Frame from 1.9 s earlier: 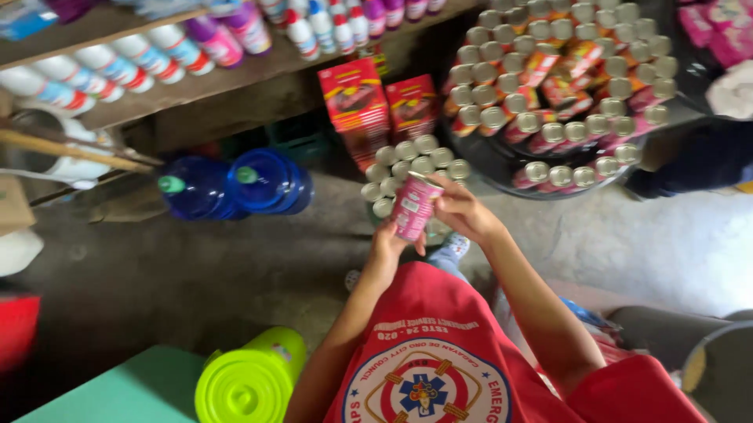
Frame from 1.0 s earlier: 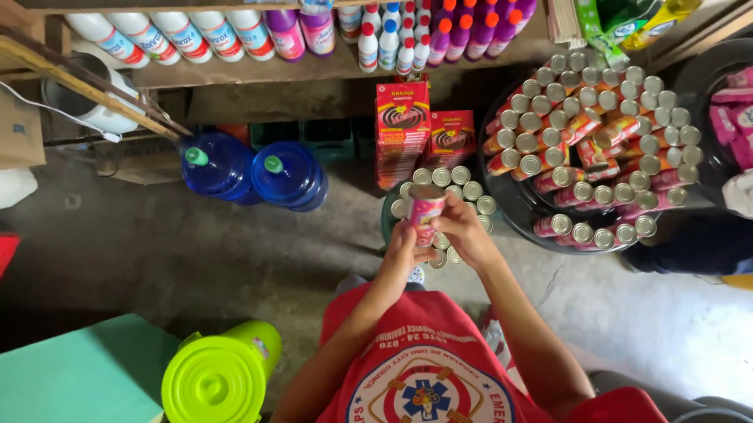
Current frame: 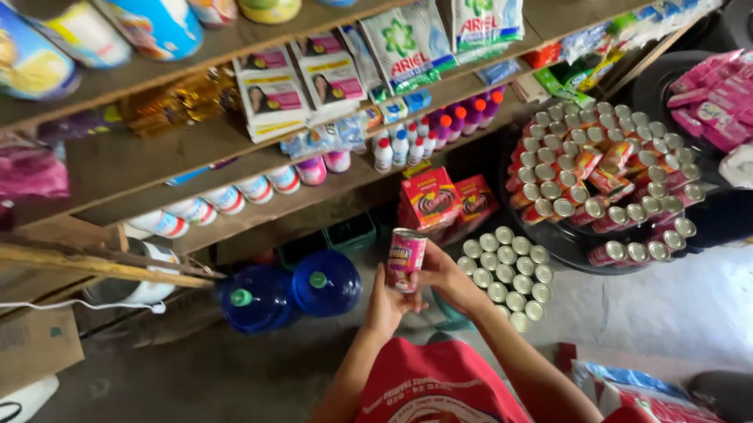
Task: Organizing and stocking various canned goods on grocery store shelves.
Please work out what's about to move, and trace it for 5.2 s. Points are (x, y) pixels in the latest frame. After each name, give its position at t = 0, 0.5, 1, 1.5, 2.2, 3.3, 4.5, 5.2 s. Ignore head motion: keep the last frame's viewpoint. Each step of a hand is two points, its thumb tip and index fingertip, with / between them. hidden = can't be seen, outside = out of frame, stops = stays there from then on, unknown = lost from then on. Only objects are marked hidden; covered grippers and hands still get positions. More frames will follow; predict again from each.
pink Bongga can: (405, 260) (376, 214) outside outside outside outside hidden hidden
left hand: (377, 265)/(413, 271) (364, 255)/(391, 259) (351, 144)/(354, 146) outside outside outside (437, 334)/(445, 307) outside
right hand: (410, 278)/(401, 247) (383, 234)/(376, 197) (455, 39)/outside outside outside outside (519, 352)/(517, 330) outside

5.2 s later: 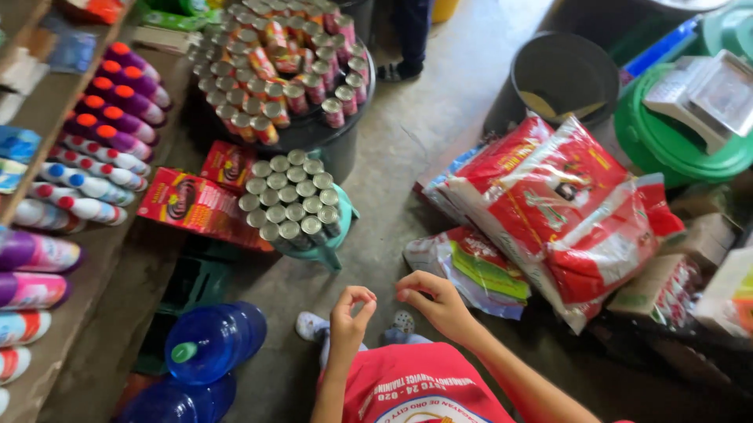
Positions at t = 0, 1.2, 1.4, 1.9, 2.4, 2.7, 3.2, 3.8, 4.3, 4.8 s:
pink Bongga can: (296, 99) (296, 99) (296, 99) (296, 99) (296, 99) (286, 96) (304, 83) (297, 178) (291, 237) (273, 233)
left hand: (373, 302)/(368, 301) (320, 196)/(319, 196) (320, 174)/(319, 174) (306, 107)/(299, 106) (281, 86)/(270, 67) (282, 94)/(276, 78) (307, 80)/(287, 57) (318, 164)/(260, 181) (231, 333)/(248, 336) (253, 326)/(258, 323)
right hand: (404, 294)/(399, 291) (334, 185)/(328, 177) (338, 163)/(335, 158) (349, 79)/(345, 76) (378, 80)/(375, 79) (374, 74)/(371, 74) (344, 79)/(329, 70) (297, 167)/(284, 182) (282, 228)/(269, 242) (262, 222)/(249, 240)

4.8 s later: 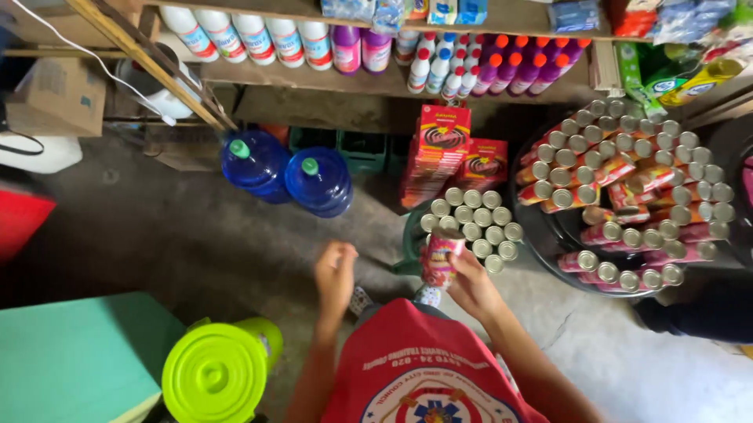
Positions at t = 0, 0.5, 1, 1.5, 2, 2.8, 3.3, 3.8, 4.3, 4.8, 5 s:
pink Bongga can: (442, 257) (452, 258) (406, 236) (328, 198) (313, 159) outside outside hidden hidden hidden hidden
left hand: (351, 250)/(353, 253) (423, 308)/(412, 324) (418, 257)/(395, 222) (336, 227)/(331, 187) (326, 202)/(302, 147) (384, 36)/outside outside outside unknown
right hand: (455, 256)/(433, 239) (466, 254)/(437, 241) (455, 243)/(418, 220) (344, 215)/(352, 183) (323, 179)/(335, 149) (362, 46)/outside outside unknown

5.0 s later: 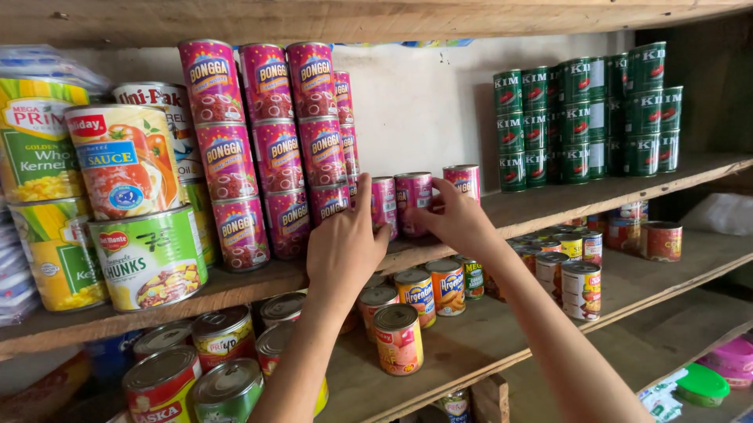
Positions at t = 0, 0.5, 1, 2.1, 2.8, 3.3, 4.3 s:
pink Bongga can: (413, 203) (417, 203) (410, 140) (377, 149) (377, 148) (379, 147) (375, 155)
right hand: (412, 209)/(427, 189) (409, 224)/(428, 192) (408, 153)/(409, 134) (381, 159)/(378, 146) (381, 158)/(376, 144) (380, 160)/(379, 142) (480, 168)/(494, 148)

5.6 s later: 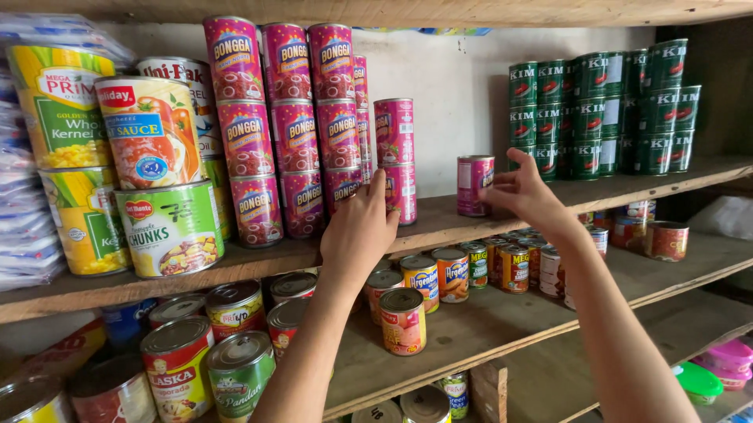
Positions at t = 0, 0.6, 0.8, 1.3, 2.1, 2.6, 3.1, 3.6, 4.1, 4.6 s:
pink Bongga can: (475, 186) (462, 186) (470, 190) (456, 163) (393, 63) (380, 80) (380, 83) (385, 80) (380, 83) (386, 90)
left hand: (397, 211)/(377, 171) (394, 211)/(375, 171) (394, 211)/(375, 170) (395, 212)/(376, 168) (399, 215)/(391, 168) (398, 209)/(391, 166) (397, 210)/(390, 166) (398, 213)/(392, 166) (395, 206)/(385, 213) (391, 202)/(382, 216)
right hand: (484, 194)/(510, 151) (464, 199)/(489, 150) (469, 191)/(494, 144) (464, 159)/(463, 140) (425, 45)/(408, 44) (409, 59)/(395, 59) (411, 60)/(393, 60) (413, 62)/(392, 62) (386, 157)/(414, 136) (406, 153)/(395, 146)

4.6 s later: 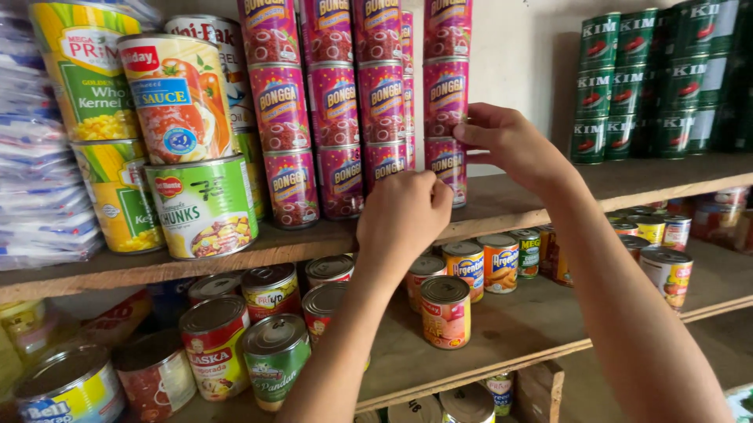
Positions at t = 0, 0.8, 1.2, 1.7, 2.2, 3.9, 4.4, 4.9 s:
pink Bongga can: (446, 99) (437, 104) (430, 109) (426, 109) (420, 108) (430, 114) hidden hidden
pink Bongga can: (448, 22) (438, 26) (433, 38) (428, 42) (423, 41) hidden hidden hidden
pink Bongga can: (447, 172) (434, 173) (426, 172) (423, 170) (414, 169) (426, 169) hidden hidden
left hand: (438, 180)/(427, 196) (377, 258)/(369, 226) (380, 256)/(368, 231) (391, 255)/(382, 231) (394, 255)/(387, 227) (385, 247)/(375, 224) unknown
right hand: (458, 126)/(445, 119) (432, 173)/(447, 178) (424, 169)/(433, 174) (421, 167)/(421, 171) (417, 177)/(427, 166) (455, 185)/(465, 190) unknown

